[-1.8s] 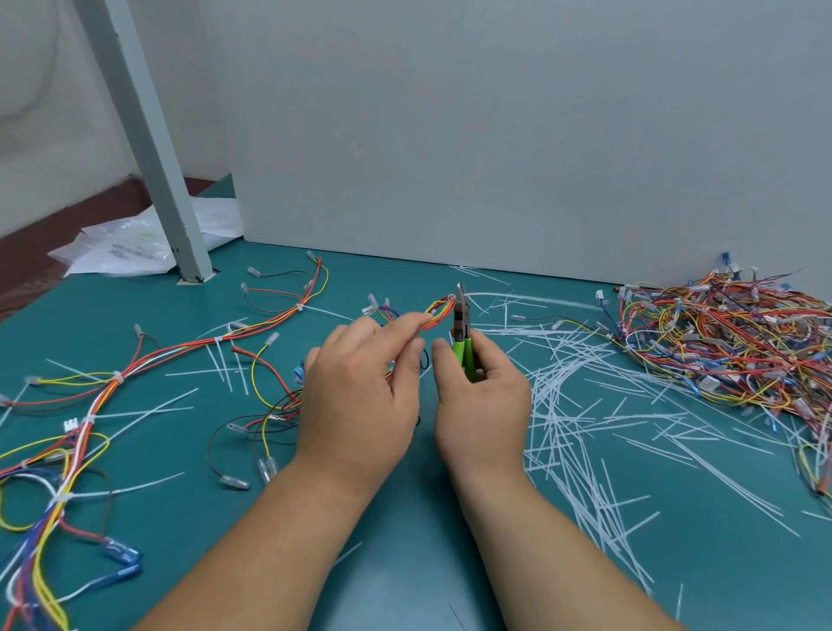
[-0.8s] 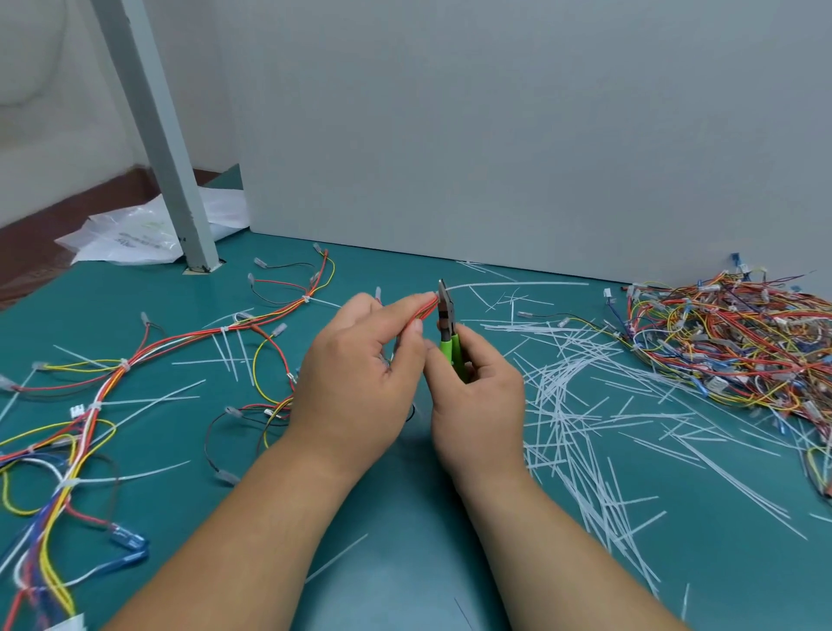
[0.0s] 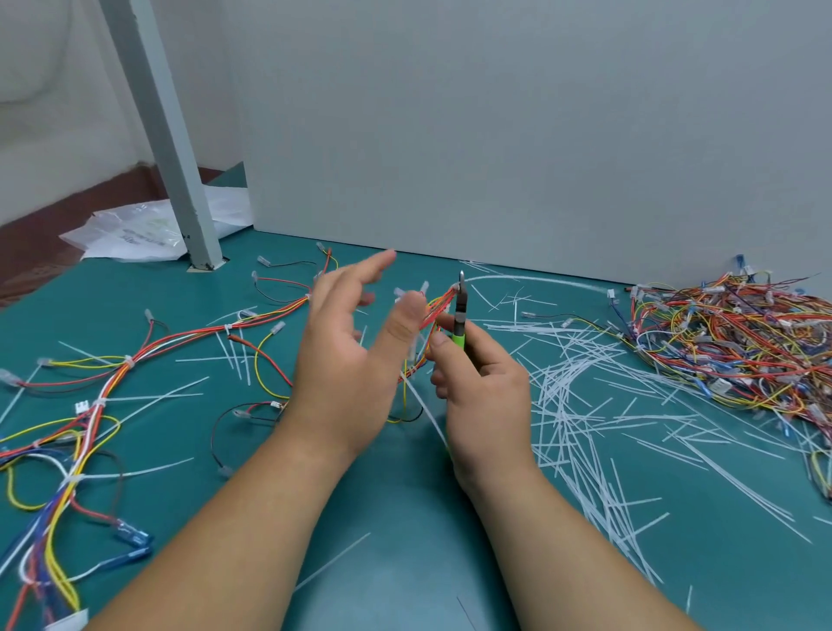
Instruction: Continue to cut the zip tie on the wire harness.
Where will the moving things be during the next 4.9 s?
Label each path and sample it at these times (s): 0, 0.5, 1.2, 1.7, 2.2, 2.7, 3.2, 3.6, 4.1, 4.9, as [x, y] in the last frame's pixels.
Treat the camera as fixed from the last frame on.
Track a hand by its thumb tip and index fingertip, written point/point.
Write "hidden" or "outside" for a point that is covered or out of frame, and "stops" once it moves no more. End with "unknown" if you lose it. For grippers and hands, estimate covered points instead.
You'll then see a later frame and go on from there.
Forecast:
left hand: [414, 292]/[406, 259] [433, 329]/[432, 278] [440, 321]/[435, 265] [431, 312]/[428, 264] [428, 312]/[433, 274] [430, 320]/[435, 281] [429, 314]/[434, 283] [438, 319]/[441, 282] [447, 319]/[442, 277] [444, 329]/[449, 290]
right hand: [434, 332]/[425, 321] [428, 337]/[414, 332] [439, 333]/[415, 316] [435, 333]/[415, 317] [428, 336]/[417, 326] [436, 330]/[420, 303] [433, 331]/[425, 319] [437, 333]/[421, 323] [462, 327]/[432, 304] [445, 329]/[433, 308]

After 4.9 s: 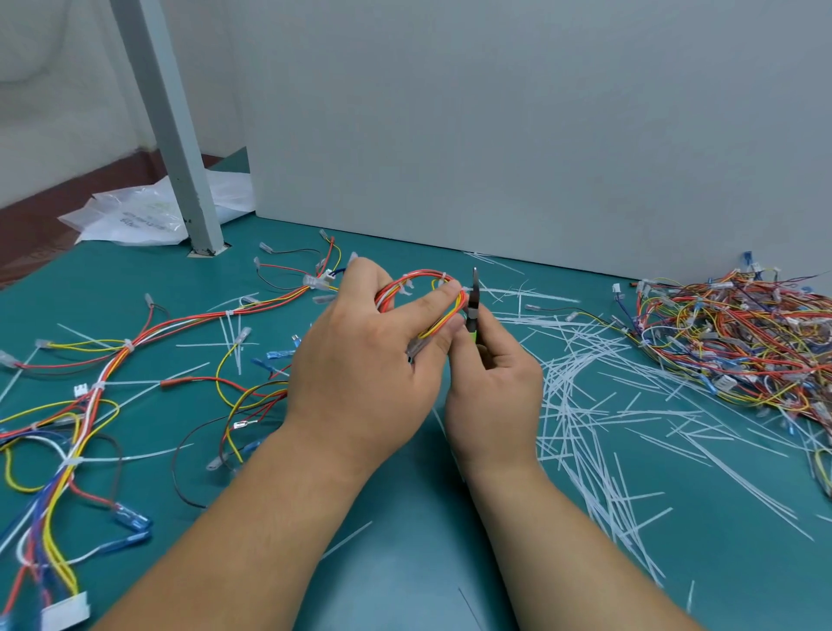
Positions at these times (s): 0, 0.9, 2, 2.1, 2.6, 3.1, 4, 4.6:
green-handled wire cutters: [472, 321] [467, 329] [455, 322] [456, 323] [464, 326] stops
multicolored wire harness: [447, 306] [442, 309] [425, 298] [427, 299] [432, 302] [435, 305] [445, 308] [442, 309]
left hand: [452, 317]/[457, 278] [448, 316]/[450, 277] [429, 301]/[428, 260] [432, 301]/[431, 262] [438, 304]/[439, 264] [442, 308]/[440, 266] [450, 320]/[450, 273] [447, 318]/[447, 276]
right hand: [452, 318]/[440, 297] [445, 322]/[435, 324] [436, 335]/[431, 319] [437, 334]/[432, 340] [442, 327]/[435, 325] [441, 326]/[439, 336] [442, 326]/[433, 328] [444, 329]/[429, 339]

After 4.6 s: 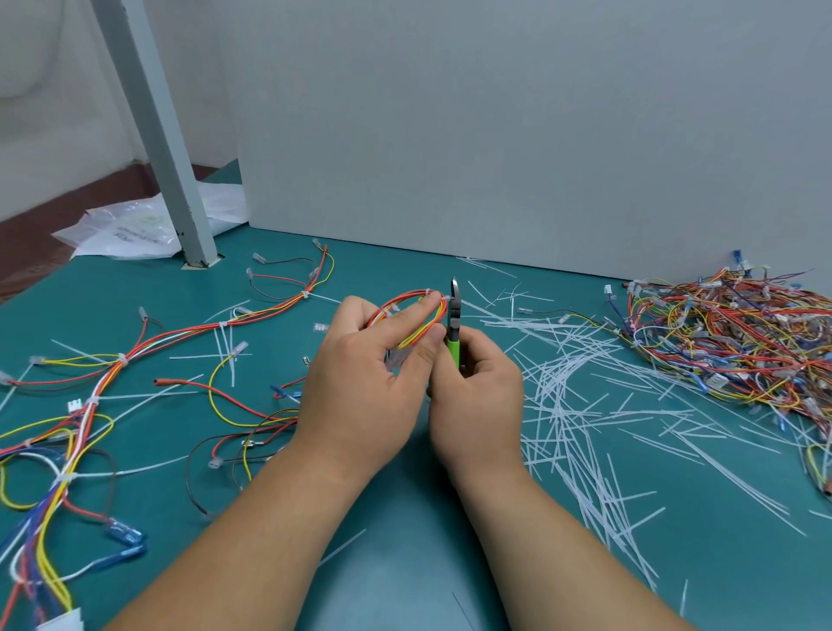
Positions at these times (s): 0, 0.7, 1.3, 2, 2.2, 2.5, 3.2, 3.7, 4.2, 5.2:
green-handled wire cutters: [452, 338] [456, 337] [469, 334] [464, 336] [464, 334] [464, 335] [462, 336] [462, 335] [459, 334] [453, 335]
multicolored wire harness: [430, 316] [435, 317] [449, 312] [444, 314] [443, 313] [444, 313] [442, 313] [443, 312] [440, 309] [434, 300]
left hand: [435, 325]/[435, 283] [432, 338]/[442, 288] [437, 340]/[452, 283] [433, 339]/[447, 287] [432, 338]/[448, 287] [432, 339]/[447, 287] [431, 338]/[445, 287] [429, 335]/[441, 285] [423, 329]/[439, 280] [419, 323]/[435, 271]
right hand: [434, 335]/[419, 346] [432, 342]/[420, 343] [445, 337]/[432, 334] [437, 340]/[428, 328] [437, 340]/[429, 326] [439, 337]/[427, 334] [435, 339]/[425, 326] [435, 340]/[427, 324] [433, 338]/[425, 329] [426, 335]/[418, 318]

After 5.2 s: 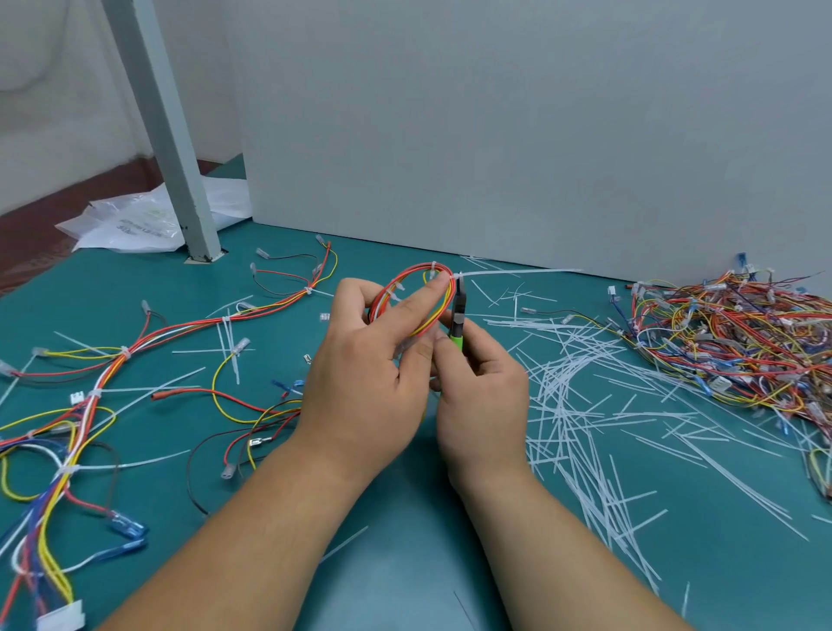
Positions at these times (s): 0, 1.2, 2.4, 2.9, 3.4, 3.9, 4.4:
green-handled wire cutters: [458, 333] [460, 333] [478, 339] [477, 342] [484, 341] [507, 363] [499, 358]
multicolored wire harness: [439, 298] [442, 303] [434, 300] [445, 313] [455, 331] [465, 346] [418, 299]
left hand: [424, 321]/[440, 269] [427, 327]/[442, 277] [419, 325]/[437, 276] [432, 340]/[454, 292] [446, 361]/[445, 301] [455, 376]/[454, 369] [400, 309]/[421, 303]
right hand: [431, 333]/[422, 316] [436, 335]/[424, 323] [446, 335]/[438, 331] [454, 320]/[445, 337] [458, 329]/[456, 335] [496, 319]/[486, 322] [489, 318]/[482, 313]

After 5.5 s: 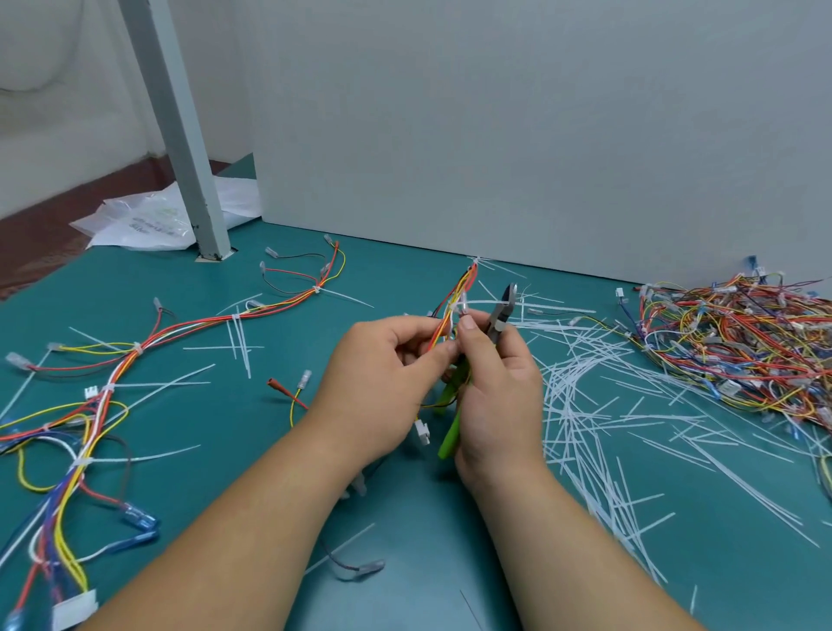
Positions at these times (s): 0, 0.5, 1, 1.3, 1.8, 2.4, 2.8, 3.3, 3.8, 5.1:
green-handled wire cutters: [481, 345] [464, 336] [475, 334] [475, 336] [484, 337] [514, 354] [519, 360] [516, 360] [513, 360] [514, 321]
multicolored wire harness: [447, 312] [439, 299] [447, 292] [446, 292] [447, 317] [492, 328] [476, 340] [496, 361] [490, 365] [465, 315]
left hand: [456, 341]/[468, 336] [432, 319]/[448, 302] [433, 320]/[443, 290] [434, 326]/[448, 297] [417, 292]/[419, 266] [496, 436]/[472, 408] [458, 362]/[447, 368] [478, 381]/[483, 384] [472, 403]/[482, 405] [439, 334]/[467, 310]
right hand: [461, 322]/[455, 318] [442, 331]/[432, 297] [456, 326]/[471, 293] [450, 330]/[460, 300] [464, 322]/[453, 306] [534, 306]/[514, 299] [534, 316]/[521, 309] [526, 311]/[516, 312] [525, 311]/[509, 314] [501, 310]/[481, 317]

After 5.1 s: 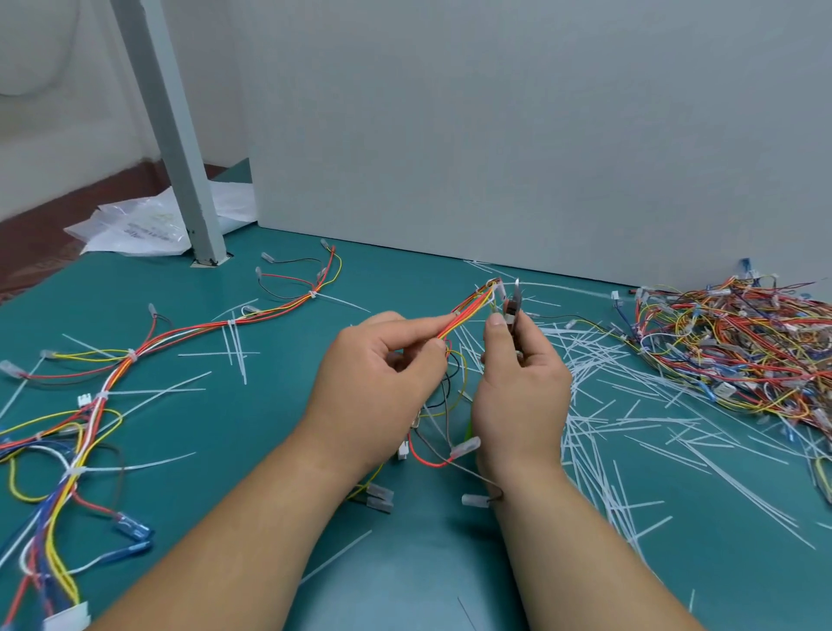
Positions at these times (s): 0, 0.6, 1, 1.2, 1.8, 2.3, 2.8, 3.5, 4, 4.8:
green-handled wire cutters: [510, 325] [490, 356] [493, 361] [486, 357] [469, 327] [451, 328] [463, 328] [449, 332] [461, 336] [456, 330]
multicolored wire harness: [460, 320] [473, 336] [477, 347] [465, 338] [428, 317] [414, 315] [431, 320] [433, 325] [442, 331] [438, 336]
left hand: [435, 339]/[463, 315] [477, 382]/[469, 374] [487, 374]/[472, 382] [475, 370]/[480, 363] [422, 328]/[436, 310] [403, 325]/[420, 305] [433, 326]/[435, 306] [452, 351]/[423, 271] [453, 351]/[443, 359] [447, 346]/[452, 350]
right hand: [496, 315]/[476, 321] [480, 316]/[473, 326] [481, 312]/[477, 328] [470, 314]/[465, 331] [430, 336]/[486, 286] [438, 339]/[446, 300] [453, 330]/[434, 310] [445, 324]/[413, 320] [455, 320]/[425, 320] [450, 326]/[421, 309]

